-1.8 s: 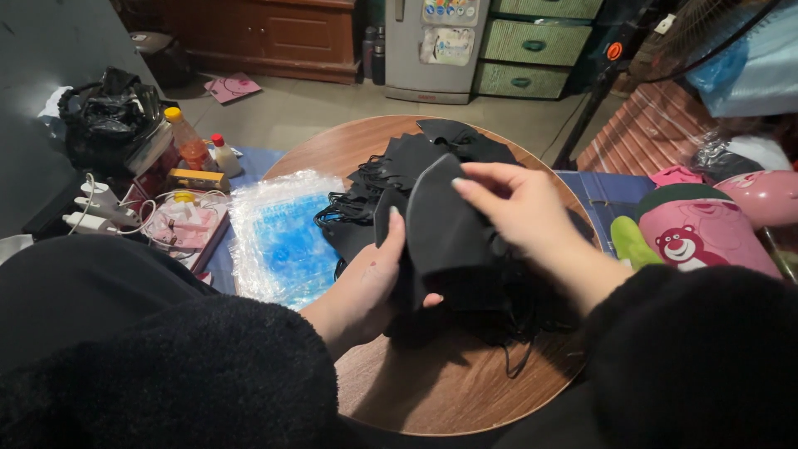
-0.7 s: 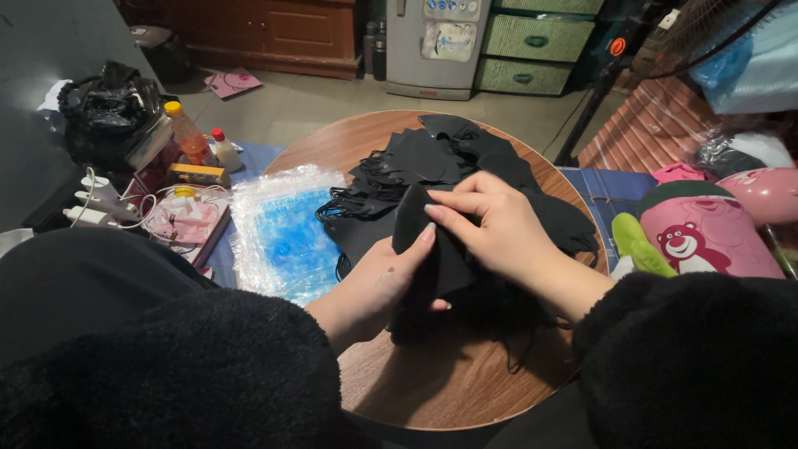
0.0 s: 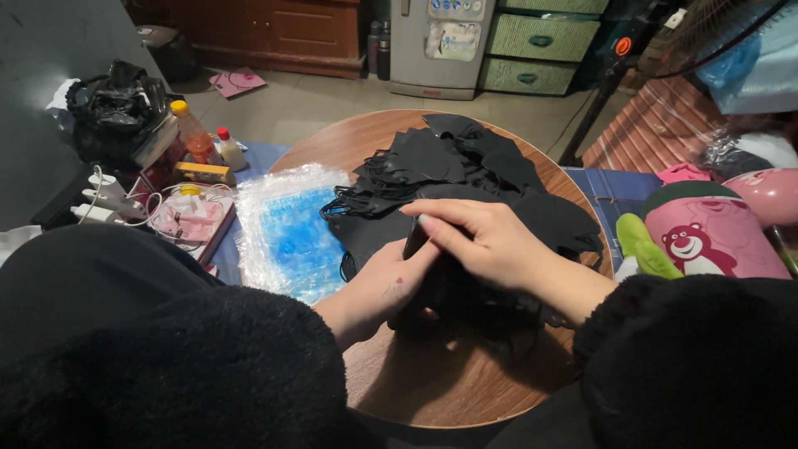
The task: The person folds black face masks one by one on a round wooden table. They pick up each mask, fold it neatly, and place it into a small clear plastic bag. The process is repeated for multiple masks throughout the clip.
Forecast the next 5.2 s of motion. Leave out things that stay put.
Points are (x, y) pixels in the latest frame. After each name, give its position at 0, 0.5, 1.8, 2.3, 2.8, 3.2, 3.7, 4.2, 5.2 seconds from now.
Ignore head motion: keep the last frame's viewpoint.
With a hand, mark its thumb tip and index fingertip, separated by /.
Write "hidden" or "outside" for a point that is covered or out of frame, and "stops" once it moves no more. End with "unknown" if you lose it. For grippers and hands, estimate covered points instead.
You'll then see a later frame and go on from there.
stack of black face masks: (421, 252) (379, 225) (409, 246) (409, 247) (410, 245) (411, 246) (411, 246) (408, 244) (406, 250)
black face mask: hidden (441, 225) (457, 224) (456, 223) (453, 222) (451, 223) (451, 223) (458, 225) (441, 235)
left hand: (446, 232)/(447, 273) (390, 196)/(404, 238) (416, 214)/(423, 257) (418, 215)/(426, 257) (418, 212)/(427, 255) (417, 213)/(426, 256) (418, 213)/(427, 254) (416, 209)/(426, 247) (406, 177)/(441, 221)
right hand: (429, 226)/(408, 209) (461, 235)/(456, 195) (483, 235)/(495, 198) (484, 232)/(487, 189) (483, 229)/(471, 183) (484, 229)/(465, 196) (487, 228)/(459, 200) (482, 219)/(499, 207) (439, 213)/(441, 181)

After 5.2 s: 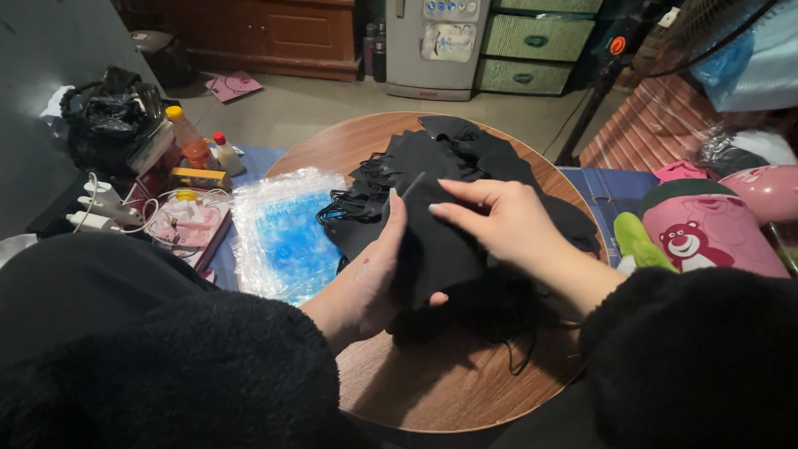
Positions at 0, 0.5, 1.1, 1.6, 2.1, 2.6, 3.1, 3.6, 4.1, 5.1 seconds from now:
stack of black face masks: (404, 252) (419, 251) (424, 250) (421, 247) (422, 249) (421, 249) (421, 250) (420, 249) (379, 233) (395, 244)
black face mask: hidden hidden hidden hidden hidden hidden hidden hidden (437, 222) (461, 220)
left hand: (403, 180)/(439, 223) (438, 237)/(442, 257) (425, 247)/(420, 249) (428, 249)/(423, 247) (432, 250)/(426, 254) (434, 253)/(432, 257) (432, 255)/(431, 258) (435, 243)/(436, 264) (378, 186)/(396, 222) (397, 191)/(414, 227)
right hand: (437, 215)/(439, 184) (434, 219)/(425, 200) (402, 234)/(404, 183) (402, 231)/(407, 191) (403, 236)/(409, 195) (405, 237)/(409, 195) (406, 236)/(410, 196) (409, 232)/(409, 197) (460, 221)/(462, 210) (472, 226)/(491, 211)

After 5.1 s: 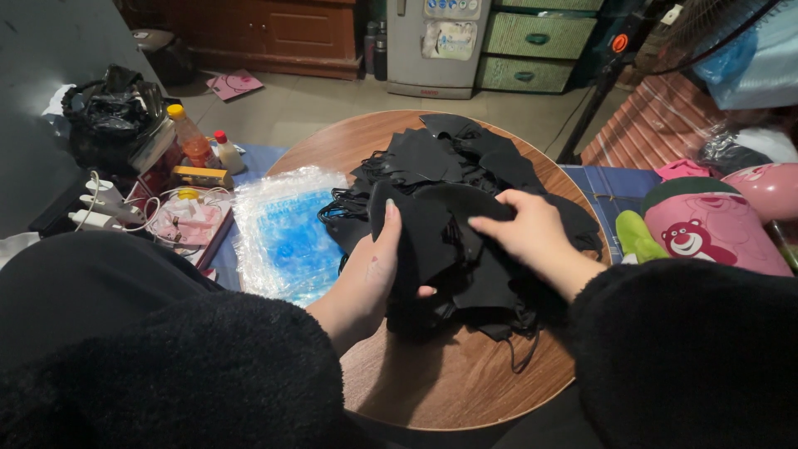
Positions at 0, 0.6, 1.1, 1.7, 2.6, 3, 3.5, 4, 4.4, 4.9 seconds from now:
stack of black face masks: (395, 243) (396, 247) (411, 244) (427, 243) (420, 246) (412, 240) (405, 241) (424, 251) stops
black face mask: (461, 218) (449, 218) (436, 242) (439, 242) hidden hidden hidden hidden hidden hidden
left hand: (398, 190)/(414, 226) (405, 187)/(428, 227) (440, 212)/(447, 239) (443, 228)/(446, 252) (435, 241)/(441, 274) (410, 217)/(430, 256) (404, 210)/(410, 246) (436, 230)/(435, 264) stops
right hand: (472, 224)/(491, 210) (464, 184)/(468, 164) (438, 214)/(434, 192) (437, 211)/(429, 188) (430, 234)/(410, 198) (454, 251)/(441, 217) (476, 210)/(478, 202) (474, 234)/(498, 197) (478, 237)/(503, 204) (466, 231)/(485, 217)

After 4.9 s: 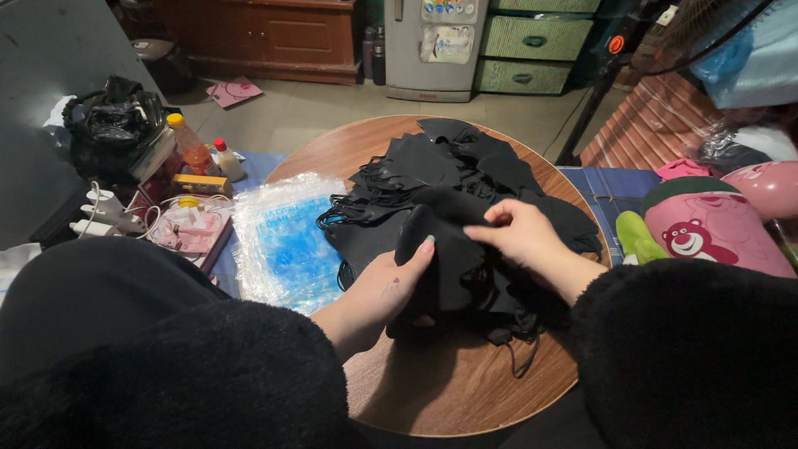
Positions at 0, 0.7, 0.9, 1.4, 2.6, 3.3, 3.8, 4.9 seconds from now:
stack of black face masks: (421, 261) (392, 247) (392, 248) (408, 254) (417, 252) (401, 242) stops
black face mask: (460, 221) (460, 197) (441, 226) (435, 249) hidden hidden hidden hidden
left hand: (437, 237)/(436, 274) (409, 210)/(422, 243) (409, 199)/(425, 232) (437, 221)/(443, 245) (445, 243)/(440, 281) (411, 211)/(415, 244) (416, 215)/(420, 250) (419, 217)/(423, 252)
right hand: (466, 236)/(485, 221) (488, 172)/(509, 129) (456, 209)/(459, 175) (445, 220)/(434, 194) (430, 232)/(416, 189) (479, 228)/(495, 197) (482, 236)/(499, 204) (480, 231)/(471, 194)

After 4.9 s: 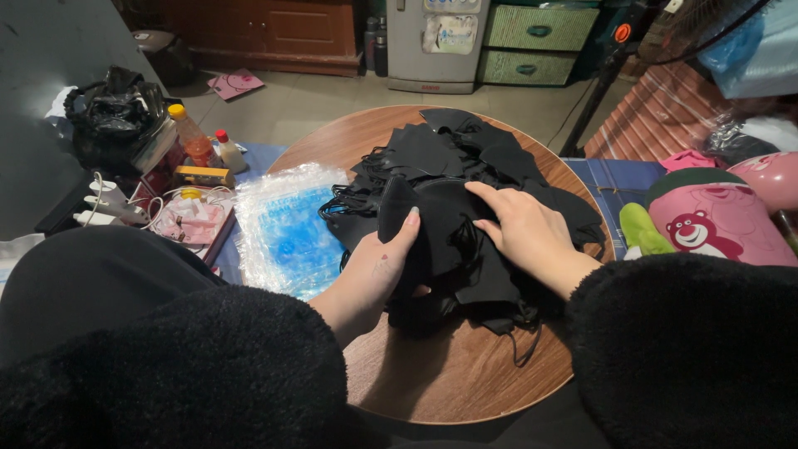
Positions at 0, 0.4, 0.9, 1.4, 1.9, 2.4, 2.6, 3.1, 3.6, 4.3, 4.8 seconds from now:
stack of black face masks: (405, 233) (404, 233) (405, 234) (406, 234) (404, 237) (402, 233) (413, 237) (423, 240) (421, 235) (395, 228) (400, 232)
black face mask: (454, 215) (453, 216) (454, 217) (463, 208) (547, 116) (443, 218) (437, 232) (439, 239) hidden hidden hidden
left hand: (419, 206)/(424, 242) (419, 207)/(424, 245) (421, 207)/(424, 243) (419, 211)/(422, 244) (423, 203)/(431, 234) (430, 191)/(437, 230) (444, 204)/(443, 230) (447, 222)/(446, 242) (435, 239)/(430, 250) (416, 197)/(423, 233) (405, 196)/(410, 229)
right hand: (481, 222)/(472, 184) (482, 222)/(473, 184) (482, 223)/(475, 184) (478, 227)/(494, 205) (576, 88)/(583, 122) (450, 193)/(452, 163) (436, 209)/(436, 178) (432, 210)/(428, 184) (406, 229)/(394, 187) (464, 245)/(466, 226) (486, 218)/(505, 193)

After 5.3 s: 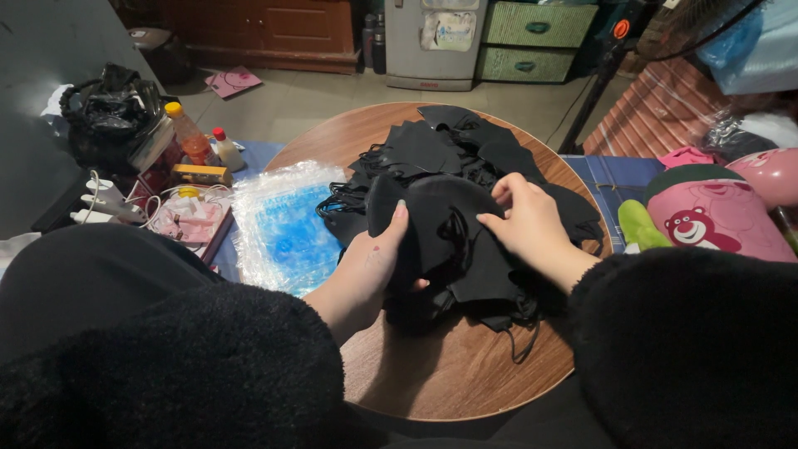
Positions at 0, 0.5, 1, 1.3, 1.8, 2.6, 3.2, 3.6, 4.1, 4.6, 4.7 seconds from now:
stack of black face masks: (401, 232) (402, 234) (401, 232) (399, 230) (396, 226) (420, 231) (423, 223) stops
black face mask: (455, 212) (456, 215) (457, 211) (489, 157) (466, 190) (438, 225) hidden hidden hidden hidden hidden
left hand: (407, 197)/(408, 232) (408, 198)/(409, 232) (408, 197)/(410, 230) (412, 187)/(418, 221) (415, 181)/(426, 217) (454, 219)/(451, 232) (429, 229)/(420, 228) (430, 240)/(422, 235) (431, 242)/(422, 241) stops
right hand: (484, 222)/(495, 197) (486, 222)/(487, 190) (477, 216)/(491, 196) (528, 120)/(538, 135) (486, 146)/(491, 129) (435, 199)/(433, 181) (402, 208)/(423, 166) (405, 210)/(413, 174) (406, 212)/(413, 180) stops

